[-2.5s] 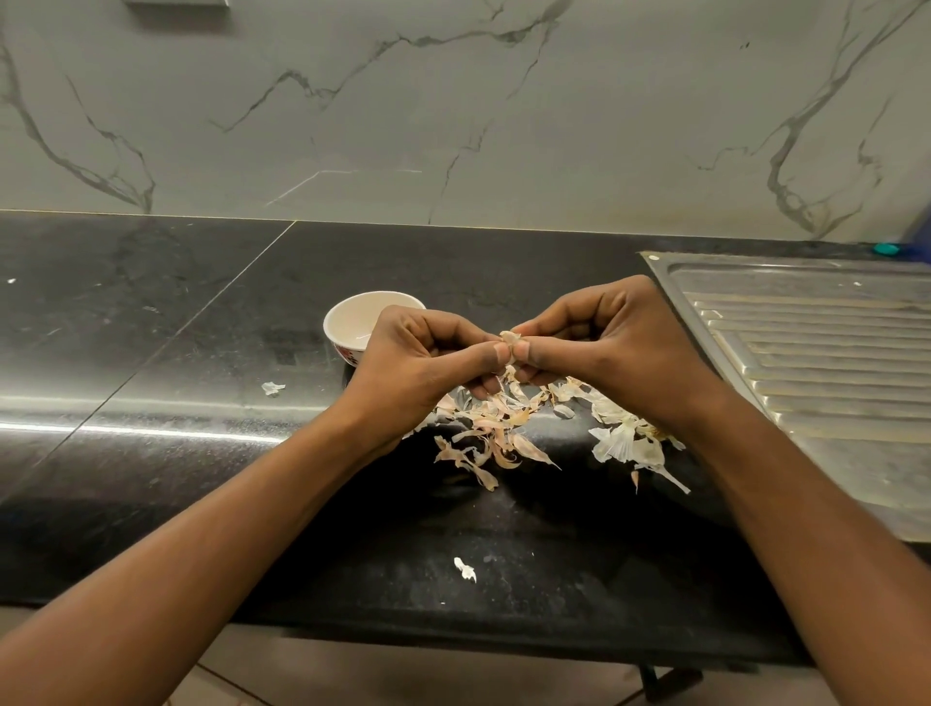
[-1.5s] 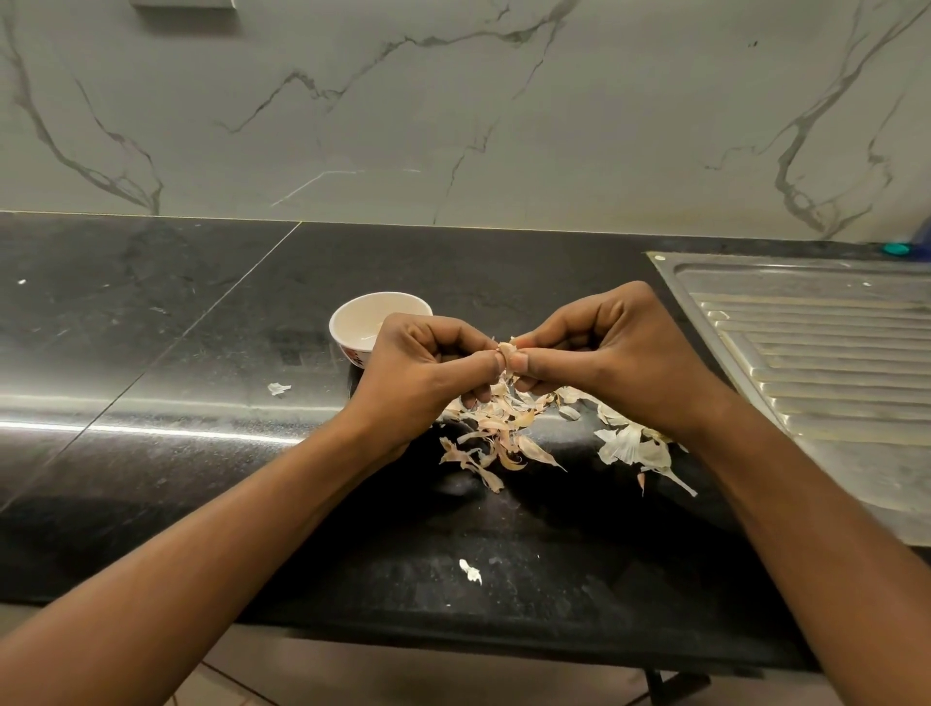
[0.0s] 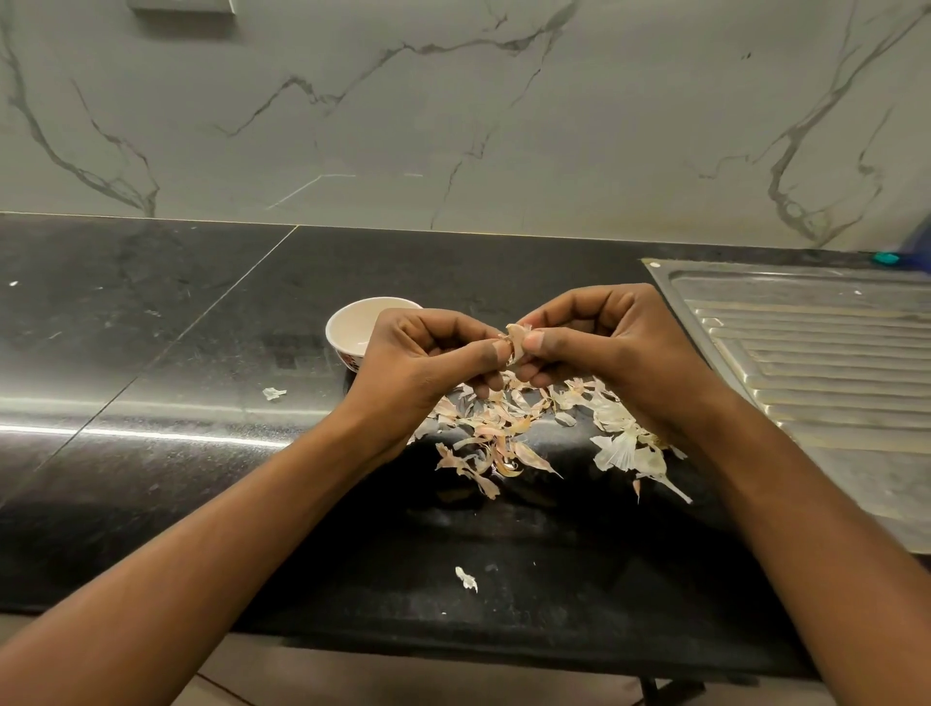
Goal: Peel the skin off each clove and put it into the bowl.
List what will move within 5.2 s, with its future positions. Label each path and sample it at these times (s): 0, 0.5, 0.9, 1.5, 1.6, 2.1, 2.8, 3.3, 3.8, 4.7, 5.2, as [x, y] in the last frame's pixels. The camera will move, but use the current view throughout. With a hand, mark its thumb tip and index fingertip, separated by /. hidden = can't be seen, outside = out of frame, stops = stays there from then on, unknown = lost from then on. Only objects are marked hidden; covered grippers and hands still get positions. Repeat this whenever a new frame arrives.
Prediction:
garlic clove: [516, 341] [505, 358] [509, 356] [508, 358] [505, 358] [504, 353] [533, 312] [512, 344] [505, 355] [522, 334] [513, 340]
left hand: [496, 350]/[503, 348] [500, 364]/[494, 365] [498, 361]/[499, 364] [498, 357]/[496, 365] [499, 357]/[493, 364] [495, 358]/[496, 364] [483, 344]/[488, 347] [488, 347]/[495, 350] [488, 350]/[493, 353] [484, 349]/[485, 343] [488, 352]/[498, 353]
right hand: [533, 343]/[523, 332] [523, 368]/[516, 351] [531, 361]/[521, 344] [529, 362]/[517, 345] [527, 363]/[515, 347] [517, 363]/[510, 351] [546, 326]/[541, 311] [525, 359]/[523, 335] [514, 370]/[511, 344] [540, 340]/[533, 323] [527, 358]/[524, 326]

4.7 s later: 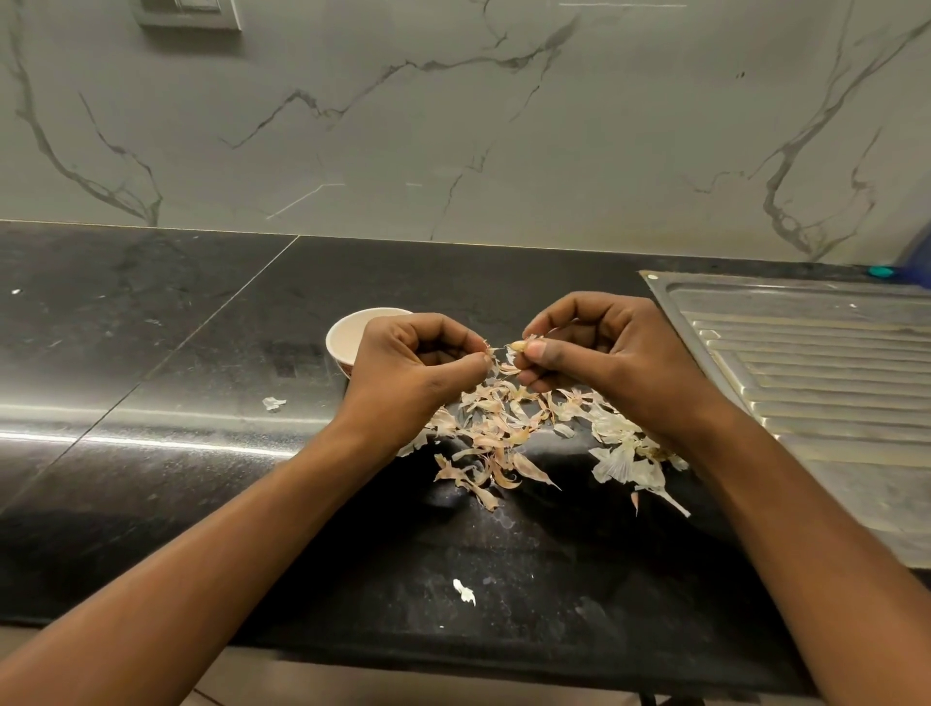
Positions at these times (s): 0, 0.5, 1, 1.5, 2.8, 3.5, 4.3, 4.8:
garlic clove: [521, 346] [512, 352] [502, 353] [499, 363] [521, 344] [529, 337] [507, 362] [499, 374]
left hand: [483, 361]/[484, 355] [487, 364]/[497, 364] [482, 359]/[489, 366] [483, 369]/[484, 381] [470, 361]/[467, 374] [489, 373]/[477, 365] [496, 369]/[496, 368] [492, 378]/[494, 387]
right hand: [539, 352]/[532, 335] [526, 370]/[522, 339] [542, 378]/[516, 343] [524, 367]/[508, 349] [526, 361]/[508, 347] [538, 357]/[527, 327] [524, 372]/[506, 350] [516, 382]/[497, 360]

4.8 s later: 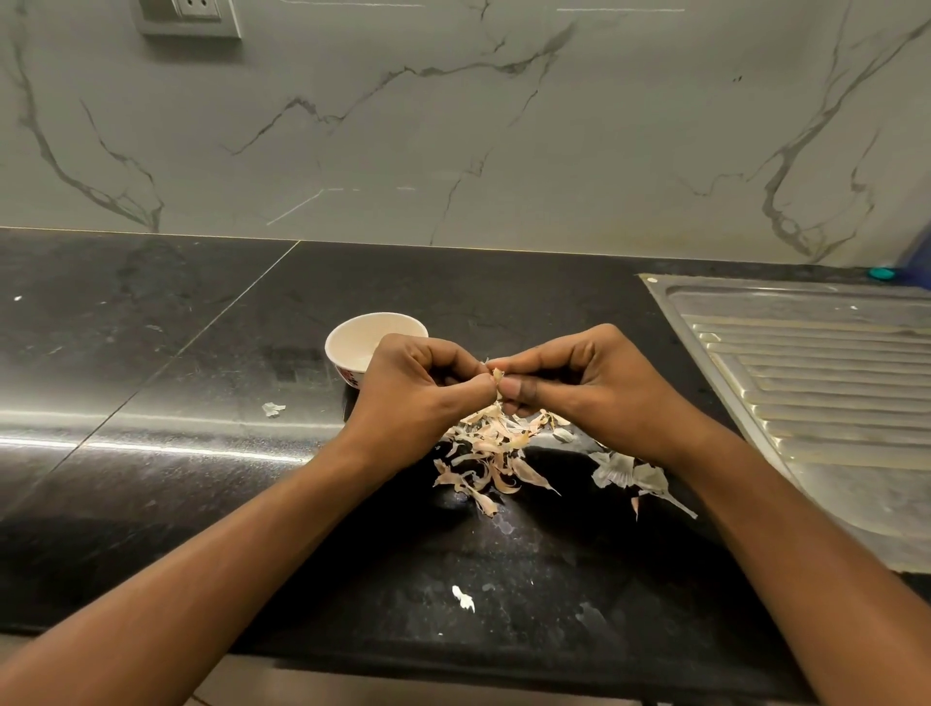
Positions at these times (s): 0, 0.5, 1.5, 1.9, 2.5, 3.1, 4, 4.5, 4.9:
garlic clove: [498, 378] [503, 362] [508, 359] [507, 366] [506, 357] [502, 368] [509, 369] [519, 352] [509, 355]
left hand: [490, 382]/[493, 392] [479, 365]/[487, 373] [476, 365]/[492, 354] [497, 374]/[494, 376] [476, 364]/[491, 367] [483, 372]/[489, 382] [494, 370]/[500, 365] [485, 368]/[489, 368] [488, 367]/[496, 360]
right hand: [514, 387]/[496, 364] [528, 375]/[513, 349] [527, 373]/[516, 346] [523, 377]/[511, 352] [521, 371]/[511, 347] [516, 378]/[505, 357] [516, 383]/[510, 361] [524, 368]/[522, 343] [524, 369]/[515, 341]

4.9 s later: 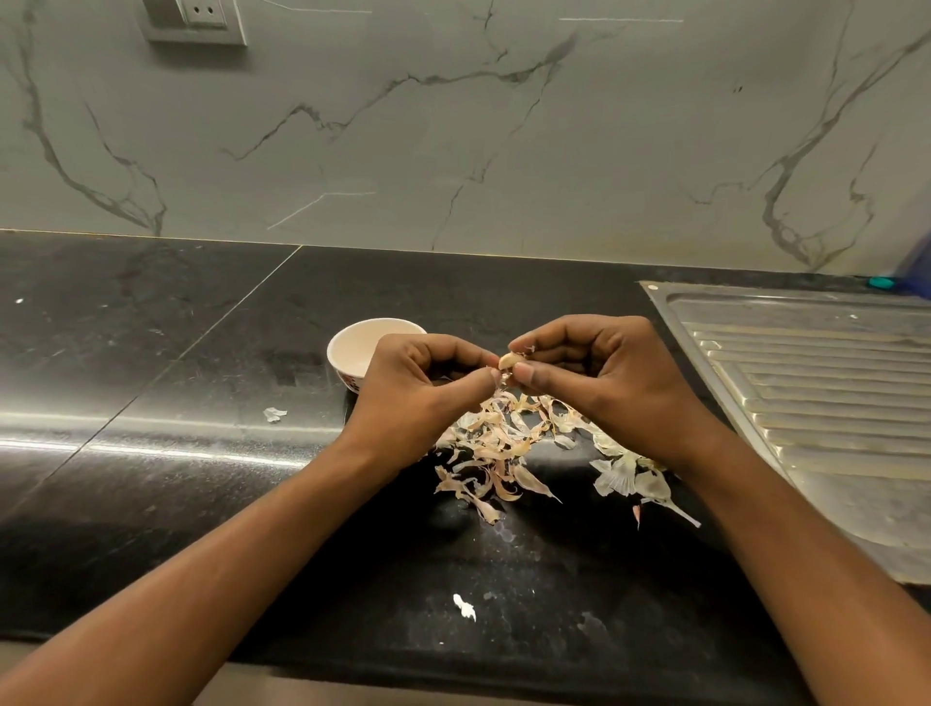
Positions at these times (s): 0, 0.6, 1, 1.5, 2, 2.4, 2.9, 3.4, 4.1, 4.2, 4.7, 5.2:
garlic clove: [511, 362] [512, 372] [508, 377] [508, 379] [506, 371] [501, 378] [505, 382] [505, 375] [498, 371] stops
left hand: [490, 374]/[498, 367] [500, 378]/[504, 363] [497, 387]/[502, 368] [496, 383]/[502, 368] [489, 376]/[496, 353] [488, 377]/[492, 361] [492, 383]/[494, 364] [491, 375]/[495, 358] [500, 395]/[496, 356] [497, 395]/[496, 358] [498, 396]/[500, 361] [490, 388]/[495, 357]
right hand: [526, 376]/[517, 349] [526, 371]/[518, 364] [520, 373]/[515, 373] [519, 370]/[516, 374] [524, 364]/[520, 365] [523, 376]/[513, 370] [521, 379]/[515, 374] [526, 370]/[519, 365] [533, 372]/[523, 369] [530, 370]/[521, 371] [519, 384]/[514, 368] [534, 374]/[529, 371]

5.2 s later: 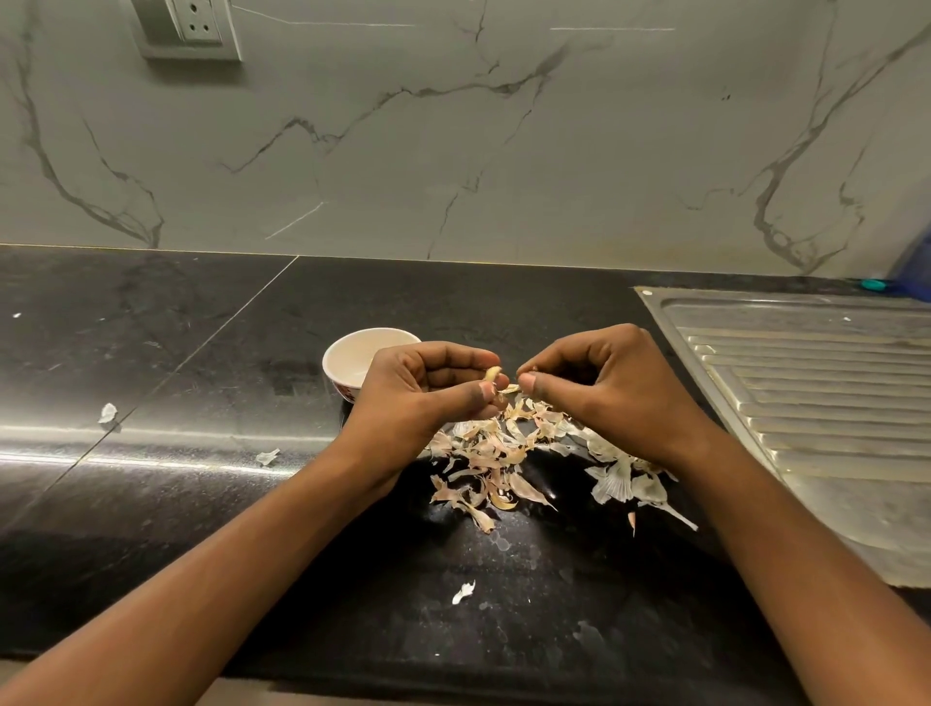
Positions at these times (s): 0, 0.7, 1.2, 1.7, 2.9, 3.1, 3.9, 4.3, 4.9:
garlic clove: [492, 377] [496, 376] [503, 377] [503, 381] [483, 371] [467, 347] [387, 348] hidden hidden
left hand: [485, 397]/[489, 366] [485, 388]/[492, 361] [497, 395]/[498, 363] [497, 400]/[497, 371] [472, 373]/[478, 360] [462, 358]/[459, 336] [386, 344]/[383, 332] [377, 331]/[366, 304] [382, 449]/[390, 436]
right hand: [528, 382]/[523, 379] [536, 388]/[535, 375] [517, 379]/[516, 381] [516, 385]/[515, 387] [542, 360]/[544, 370] [530, 383]/[538, 381] [548, 385]/[528, 385] [536, 390]/[531, 362] [579, 344]/[567, 322]

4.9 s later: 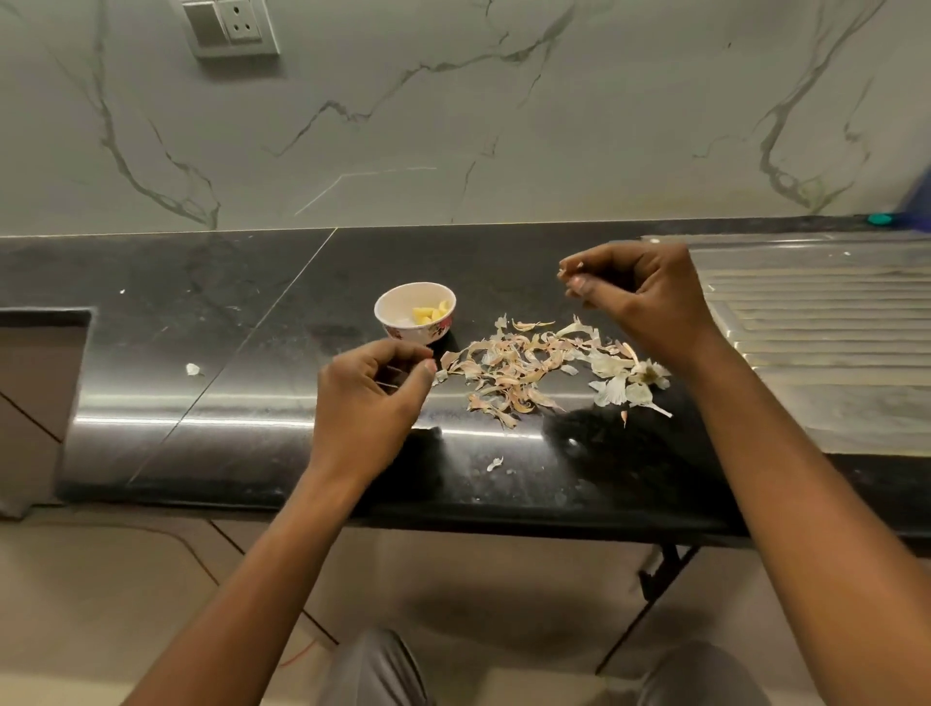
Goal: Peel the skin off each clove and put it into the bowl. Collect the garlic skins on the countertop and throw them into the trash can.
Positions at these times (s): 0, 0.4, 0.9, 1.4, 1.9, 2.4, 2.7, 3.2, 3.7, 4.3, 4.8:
pile of papery garlic skins: [534, 367] [534, 367] [534, 367] [534, 367] [534, 367] [534, 367] [520, 369] [517, 392] [547, 398] [547, 405] [536, 389]
left hand: [430, 365]/[435, 356] [429, 396]/[435, 379] [431, 400]/[437, 382] [423, 391]/[425, 369] [313, 347]/[306, 319] [267, 373]/[254, 357] [380, 379]/[373, 354] [454, 353]/[468, 332] [484, 387]/[467, 340] [500, 417]/[460, 349] [512, 379]/[490, 338]
right hand: [578, 281]/[568, 264] [603, 400]/[595, 367] [575, 412]/[573, 378] [529, 395]/[524, 361] [477, 338]/[470, 316] [502, 335]/[495, 310] [561, 331]/[557, 304] [534, 332]/[506, 323] [640, 338]/[619, 323] [635, 378]/[638, 349] [594, 351]/[575, 329]

